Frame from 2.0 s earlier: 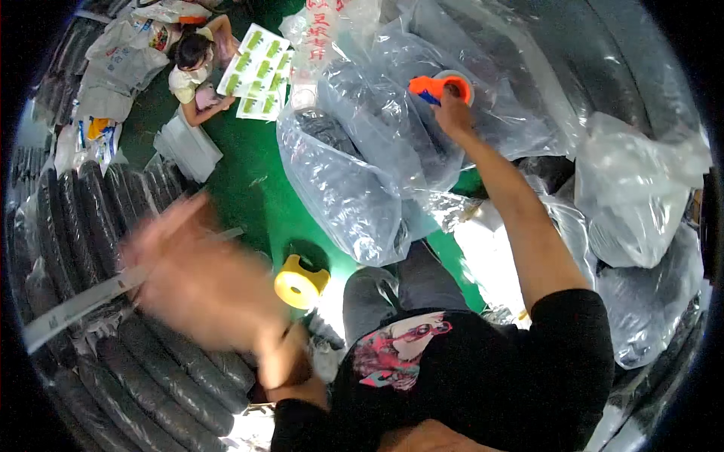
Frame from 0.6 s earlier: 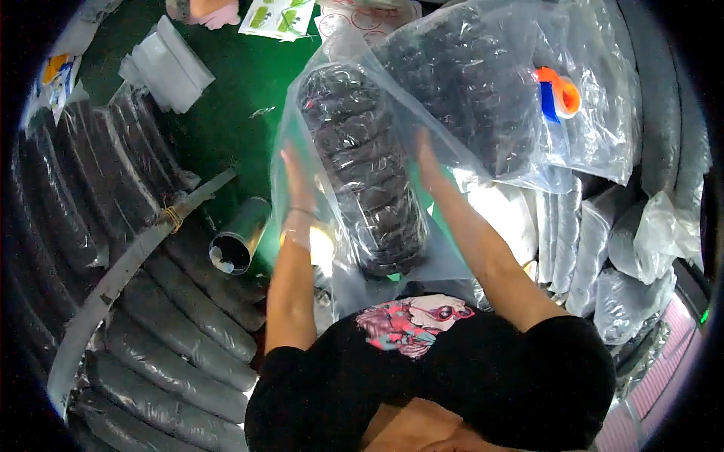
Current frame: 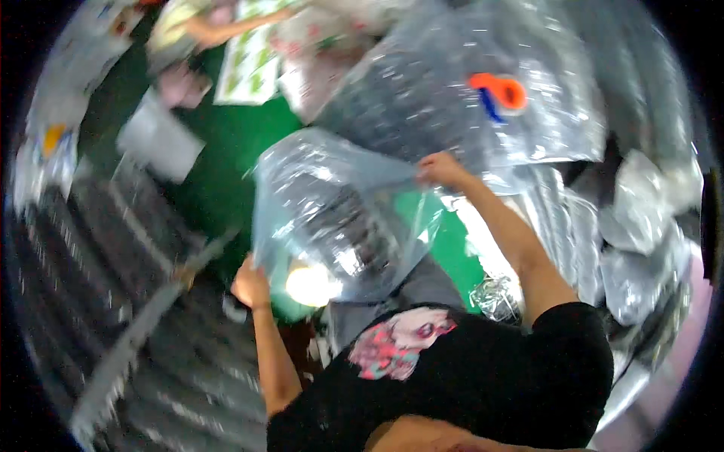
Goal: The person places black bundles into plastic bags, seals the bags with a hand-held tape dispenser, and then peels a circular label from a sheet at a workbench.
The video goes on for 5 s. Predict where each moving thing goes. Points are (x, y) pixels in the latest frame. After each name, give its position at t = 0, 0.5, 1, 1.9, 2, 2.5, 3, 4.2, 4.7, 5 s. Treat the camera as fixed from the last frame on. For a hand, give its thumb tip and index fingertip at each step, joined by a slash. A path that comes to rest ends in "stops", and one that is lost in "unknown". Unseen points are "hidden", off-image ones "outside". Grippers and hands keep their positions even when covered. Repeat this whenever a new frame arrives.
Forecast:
orange and blue tape dispenser: (500, 94) (501, 90) (375, 190) (346, 247) (345, 234) (345, 233) (345, 214) (465, 83) (474, 86) (474, 86)
black bundle in clear plastic bag: (334, 217) (345, 217) (314, 220) (314, 220) (314, 220) (314, 220) (336, 202) (326, 191) (310, 201) (309, 201)
left hand: (266, 269)/(247, 260) (325, 211)/(328, 197) (339, 251)/(337, 235) (246, 107)/(251, 103) (256, 97)/(261, 95) (277, 157)/(272, 162) (353, 228)/(350, 223) (317, 198)/(309, 207) (311, 214)/(304, 221) (276, 264)/(272, 254)
right hand: (420, 177)/(420, 172) (492, 110)/(503, 99) (406, 216)/(387, 195) (352, 283)/(349, 260) (348, 260)/(349, 246) (345, 227)/(349, 244) (339, 209)/(340, 221) (452, 103)/(467, 94) (386, 153)/(385, 120) (326, 231)/(296, 189)

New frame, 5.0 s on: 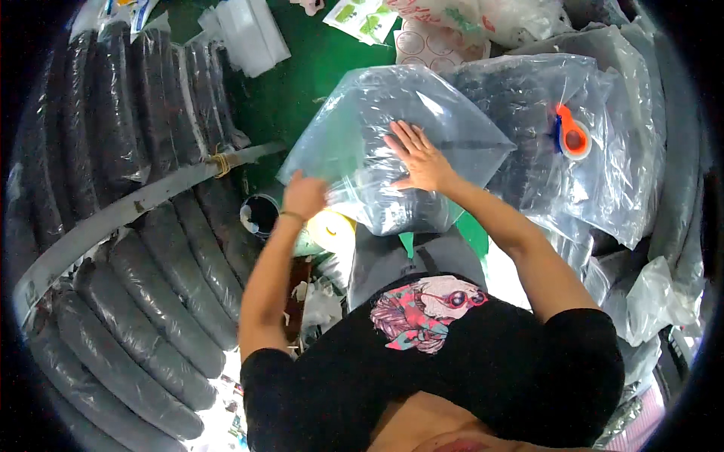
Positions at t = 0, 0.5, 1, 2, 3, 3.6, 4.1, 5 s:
black bundle in clear plastic bag: (396, 153) (409, 151) (418, 148) (414, 158) (384, 155) (381, 174) (359, 170) (382, 134)
left hand: (330, 193)/(330, 183) (257, 149)/(231, 142) (444, 186)/(435, 132) (444, 93)/(435, 71) (434, 187)/(405, 158) (425, 185)/(402, 165) (394, 175)/(351, 163) (393, 199)/(377, 175)
right hand: (394, 188)/(388, 136) (406, 182)/(412, 138) (525, 186)/(541, 181) (415, 185)/(424, 166) (449, 267)/(443, 264) (325, 169)/(319, 169) (369, 165)/(367, 168) (444, 170)/(441, 166)

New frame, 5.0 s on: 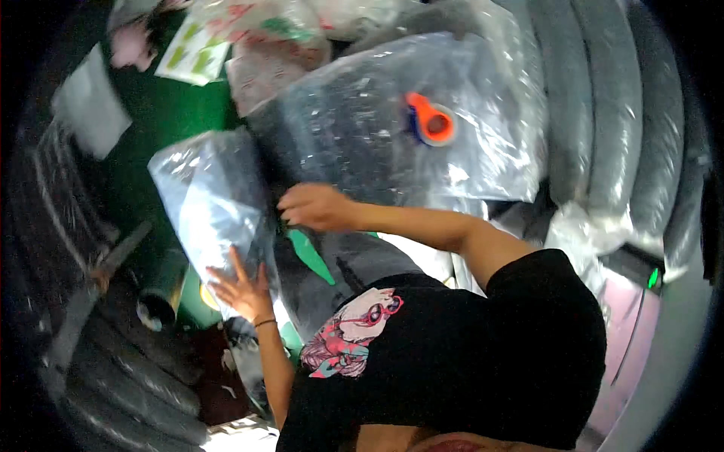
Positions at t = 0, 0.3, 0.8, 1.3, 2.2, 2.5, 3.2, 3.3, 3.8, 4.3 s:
orange and blue tape dispenser: (431, 121) (444, 127) (192, 269) (318, 203) (295, 193) (305, 173) (369, 199) (371, 196) (368, 169) (372, 209)
black bundle in clear plastic bag: (217, 209) (227, 197) (214, 208) (197, 228) (218, 212) (260, 199) (345, 123) (345, 123) (345, 123) (334, 163)
left hand: (259, 266)/(232, 250) (261, 259)/(234, 239) (263, 259)/(245, 245) (238, 259)/(215, 244) (259, 259)/(205, 239) (271, 233)/(222, 232) (344, 159)/(344, 168) (351, 159)/(353, 168) (314, 67)/(317, 72) (329, 111)/(316, 68)
right hand: (298, 222)/(293, 218) (425, 141)/(437, 137) (210, 291)/(197, 264) (313, 215)/(329, 201) (295, 201)/(315, 186) (297, 178)/(312, 189) (368, 224)/(371, 201) (367, 217)/(370, 198) (361, 192)/(371, 198) (370, 220)/(373, 229)

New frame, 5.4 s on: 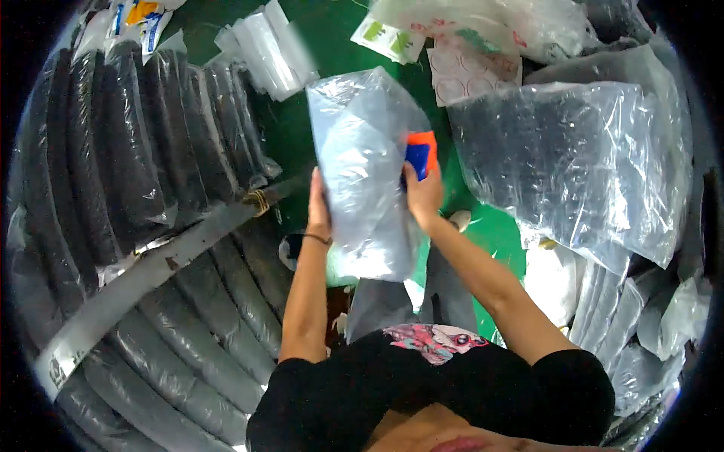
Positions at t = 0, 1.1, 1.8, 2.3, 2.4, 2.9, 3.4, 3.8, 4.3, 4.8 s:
orange and blue tape dispenser: (421, 155) (640, 176) (651, 181) (651, 181) (651, 181) (651, 181) (651, 181) (651, 181) (651, 181) (644, 179)
black bundle in clear plastic bag: (364, 169) (310, 163) stops
black bundle in clear plastic bag: (526, 158) (512, 145) (485, 157) (459, 190) (481, 188) (479, 178) (476, 172) (461, 184) (471, 166) (482, 177)
left hand: (312, 176)/(333, 170) (595, 218)/(602, 215) (502, 256)/(499, 255) (458, 127)/(446, 114) (458, 143)/(450, 137) (487, 275)/(468, 266) (484, 282)/(479, 293) (476, 166)/(471, 164) (484, 193)/(470, 189) (564, 103)/(581, 58)
right hand: (402, 166)/(420, 174) (623, 175)/(632, 175) (608, 216)/(604, 222) (555, 187)/(538, 168) (568, 183)/(547, 172) (522, 265)/(523, 252) (501, 266)/(488, 255) (551, 162)/(530, 167) (567, 209)/(571, 205) (627, 194)/(638, 185)

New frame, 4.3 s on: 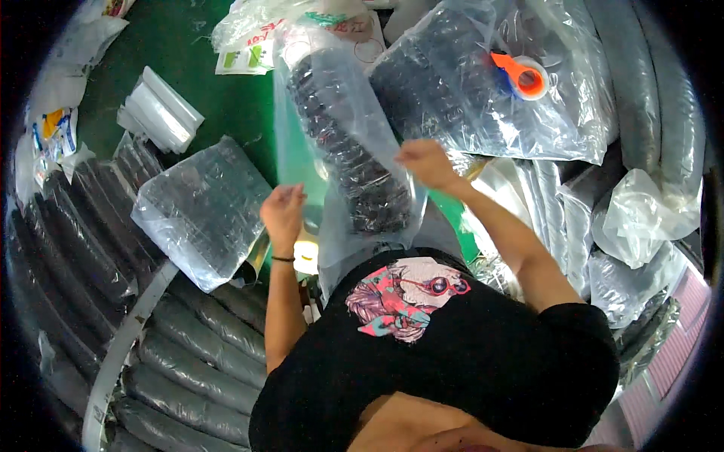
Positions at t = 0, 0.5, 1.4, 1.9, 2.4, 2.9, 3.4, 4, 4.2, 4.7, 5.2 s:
orange and blue tape dispenser: (521, 76) (521, 79) (357, 9) (359, 109) (397, 126) (422, 216) (416, 205) (515, 77) (520, 81) stops
black bundle in clear plastic bag: (348, 141) (396, 125) (357, 139) (349, 139) (351, 137) (370, 112) (372, 107) (364, 109) (375, 105) (346, 115) (349, 118)
left hand: (301, 188)/(294, 188) (331, 73)/(311, 27) (360, 102)/(354, 94) (375, 183)/(370, 178) (391, 208)/(379, 196) (375, 121)/(375, 120) (360, 107)/(358, 107) (351, 120)/(346, 122) (358, 119)/(354, 120) (283, 196)/(272, 197) (381, 147)/(360, 96)
right hand: (406, 158)/(412, 151) (508, 103)/(520, 87) outside (356, 96)/(365, 118) (407, 106)/(414, 126) (419, 228)/(431, 237) (429, 183)/(430, 197) (488, 93)/(515, 77) (468, 80)/(478, 70) (350, 165)/(336, 117) (441, 116)/(480, 103)

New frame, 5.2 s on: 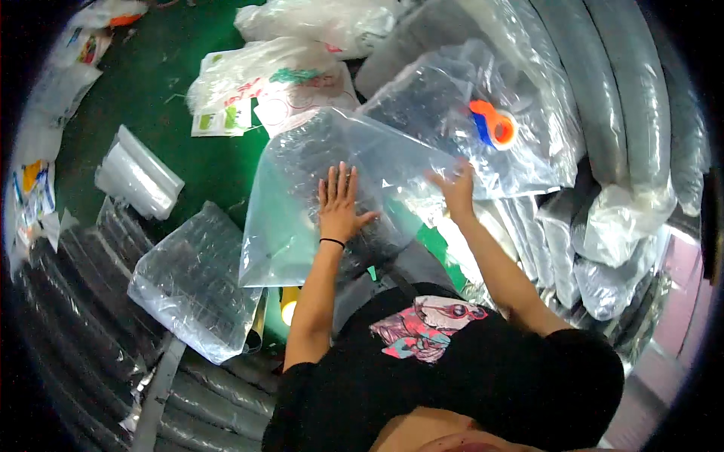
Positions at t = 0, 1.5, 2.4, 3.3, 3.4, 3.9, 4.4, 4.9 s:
orange and blue tape dispenser: (493, 124) (493, 124) (493, 124) (493, 124) (493, 124) (483, 121) (311, 233) (314, 226)
black bundle in clear plastic bag: (339, 192) (318, 198) (311, 226) (321, 199) (314, 199) (307, 197) (309, 206) (312, 193)
left hand: (373, 216)/(348, 170) (359, 212)/(342, 184) (356, 219)/(337, 207) (362, 240)/(330, 231) (355, 241)/(333, 219) (345, 244)/(318, 230) (343, 241)/(335, 230) (349, 239)/(330, 241)
right hand: (426, 179)/(458, 160) (349, 272)/(328, 260) (261, 264)/(260, 265) (363, 206)/(360, 206) (372, 215)/(367, 214) (472, 146)/(481, 141) (315, 237)/(320, 225) (313, 249)/(302, 226)

